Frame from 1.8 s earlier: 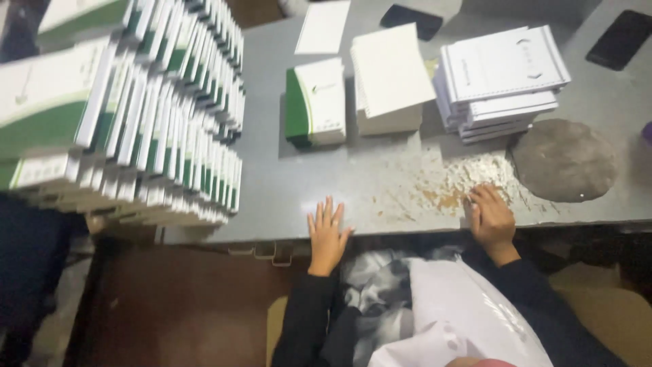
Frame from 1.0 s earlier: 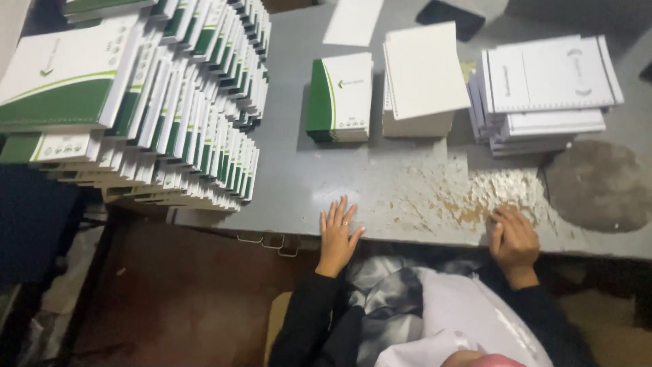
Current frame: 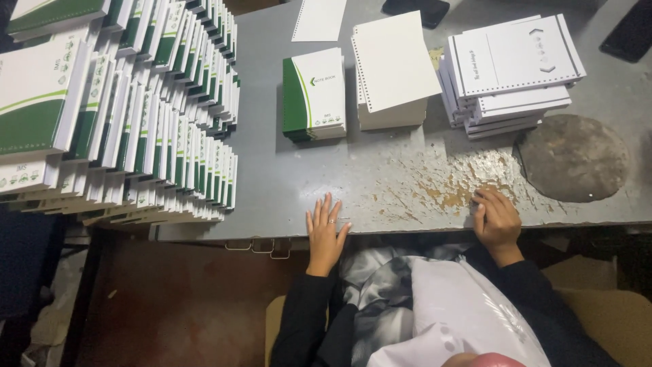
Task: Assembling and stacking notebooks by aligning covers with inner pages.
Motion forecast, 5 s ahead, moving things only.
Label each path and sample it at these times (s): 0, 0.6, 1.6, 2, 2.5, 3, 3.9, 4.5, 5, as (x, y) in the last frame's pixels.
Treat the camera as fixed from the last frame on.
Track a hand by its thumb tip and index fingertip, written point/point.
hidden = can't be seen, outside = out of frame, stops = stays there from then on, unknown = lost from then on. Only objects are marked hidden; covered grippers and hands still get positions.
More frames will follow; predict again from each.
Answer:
left hand: (351, 224)/(341, 202) (351, 224)/(341, 202) (350, 224)/(341, 201) (350, 223)/(340, 202) (350, 224)/(340, 202) (350, 223)/(340, 202) (350, 224)/(340, 202) (350, 224)/(340, 202) (338, 190)/(337, 188)

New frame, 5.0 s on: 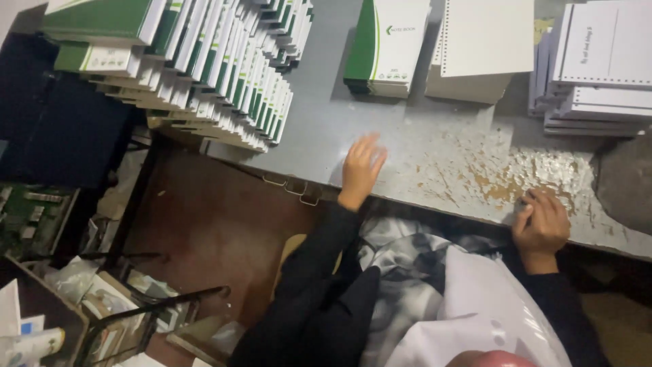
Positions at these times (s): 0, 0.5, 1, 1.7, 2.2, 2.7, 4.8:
green and white notebook front cover: (387, 39) (384, 49) (355, 135) (362, 144) stops
plain cream punched back cover: (489, 33) (489, 33) (489, 33) (484, 28) (465, 193) (473, 183) (479, 196)
block of white punched inner pages: (616, 43) (616, 43) (616, 43) (616, 43) (616, 43) (616, 43) outside
left hand: (383, 152)/(383, 150) (383, 93)/(389, 79) (328, 162)/(321, 157) (332, 166)/(321, 164) (414, 201)/(412, 176) (451, 206)/(451, 169) (430, 177)/(435, 172)
right hand: (532, 206)/(524, 197) (538, 207)/(529, 199) (529, 192)/(526, 181) (473, 68)/(468, 68) (517, 209)/(503, 202) (589, 91)/(594, 73) (640, 154)/(643, 163)

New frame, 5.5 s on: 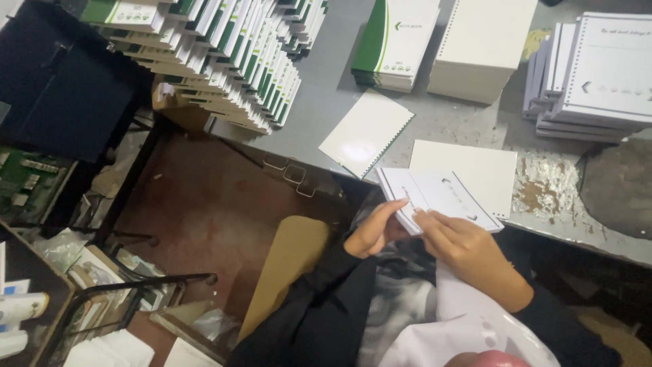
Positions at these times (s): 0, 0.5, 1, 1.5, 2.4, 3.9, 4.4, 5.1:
block of white punched inner pages: (440, 201) (441, 208) (448, 211) (468, 168) (461, 177) (468, 175) stops
left hand: (408, 196)/(413, 204) (403, 204)/(403, 205) (412, 209)/(411, 194) (420, 171)/(419, 154) (410, 171)/(413, 159) (420, 173)/(412, 164) (418, 174)/(411, 167) (414, 175)/(412, 168)
right hand: (422, 232)/(416, 222) (522, 193)/(482, 192) (480, 217)/(491, 201) (501, 186)/(508, 177) (506, 192)/(508, 184) (501, 196)/(511, 188) (515, 183)/(528, 208) (521, 188)/(524, 210)

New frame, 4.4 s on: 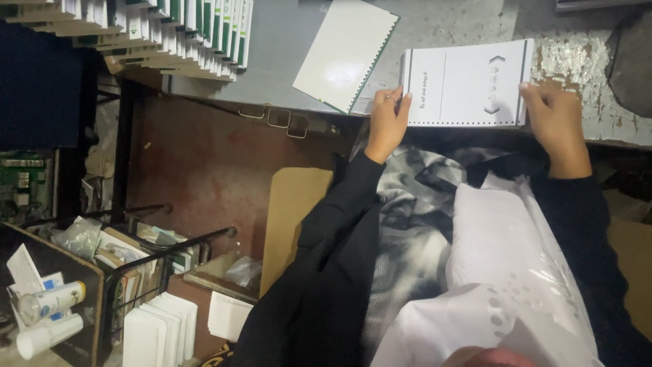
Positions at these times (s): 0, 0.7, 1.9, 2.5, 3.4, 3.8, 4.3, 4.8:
left hand: (408, 96)/(400, 88) (403, 98)/(401, 88) (417, 135)/(398, 100) (412, 131)/(399, 100) stops
right hand: (527, 86)/(543, 114) (533, 90)/(537, 117) (505, 140)/(524, 110) (510, 134)/(522, 111) stops

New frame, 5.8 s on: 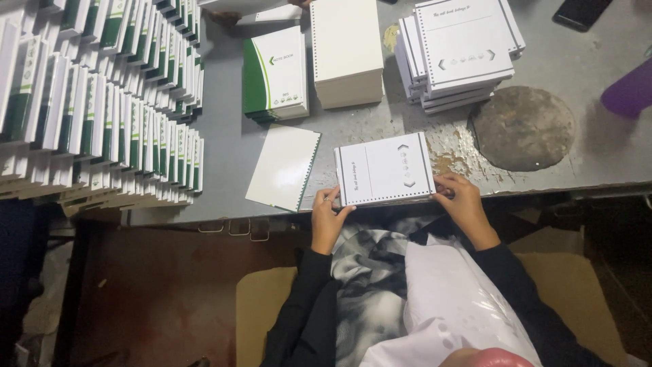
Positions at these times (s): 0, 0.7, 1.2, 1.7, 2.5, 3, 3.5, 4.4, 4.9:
green and white notebook front cover: (283, 167) (283, 167) (283, 167) (283, 167) (283, 167) (283, 167) (283, 167) (352, 167) (379, 174)
block of white punched inner pages: (385, 169) (385, 169) (385, 169) (384, 168) (385, 168) (384, 169) (383, 168) (406, 157) hidden
left hand: (353, 208)/(337, 187) (353, 208)/(337, 187) (352, 210)/(337, 187) (351, 209)/(336, 187) (352, 208)/(337, 187) (353, 210)/(337, 187) (308, 227)/(273, 192) (357, 227)/(342, 208) (330, 202)/(319, 189)
right hand: (433, 198)/(432, 179) (432, 197)/(432, 178) (433, 197)/(434, 180) (433, 197)/(434, 180) (433, 197)/(433, 179) (434, 195)/(436, 180) (426, 193)/(431, 176) (376, 232)/(377, 210) (419, 184)/(423, 168)

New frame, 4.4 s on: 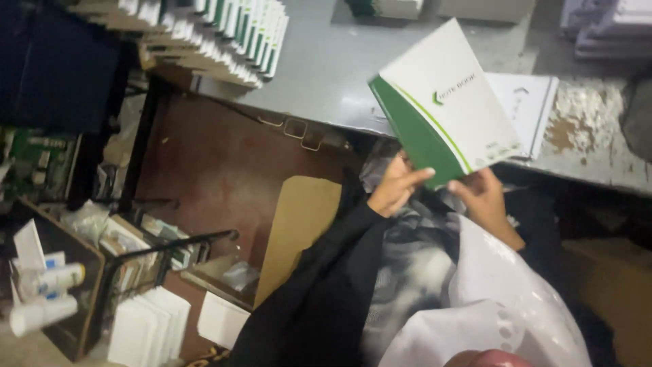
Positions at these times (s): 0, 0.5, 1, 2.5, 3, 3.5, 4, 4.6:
green and white notebook front cover: (446, 104) (476, 122) (493, 109) (487, 113) (477, 131) (478, 144) (472, 161) (511, 131)
block of white punched inner pages: (528, 110) hidden hidden hidden hidden hidden hidden (509, 134)
left hand: (431, 172)/(421, 146) (412, 136)/(403, 117) (429, 127)/(419, 109) (422, 137)/(408, 115) (412, 152)/(403, 136) (417, 148)/(429, 149) (418, 170)/(416, 154) (426, 141)/(430, 119)
right hand: (449, 185)/(460, 161) (528, 149)/(545, 130) (526, 128)/(562, 105) (536, 140)/(590, 119) (518, 166)/(572, 148) (533, 179)/(544, 179) (517, 195)/(533, 173) (544, 153)/(547, 153)

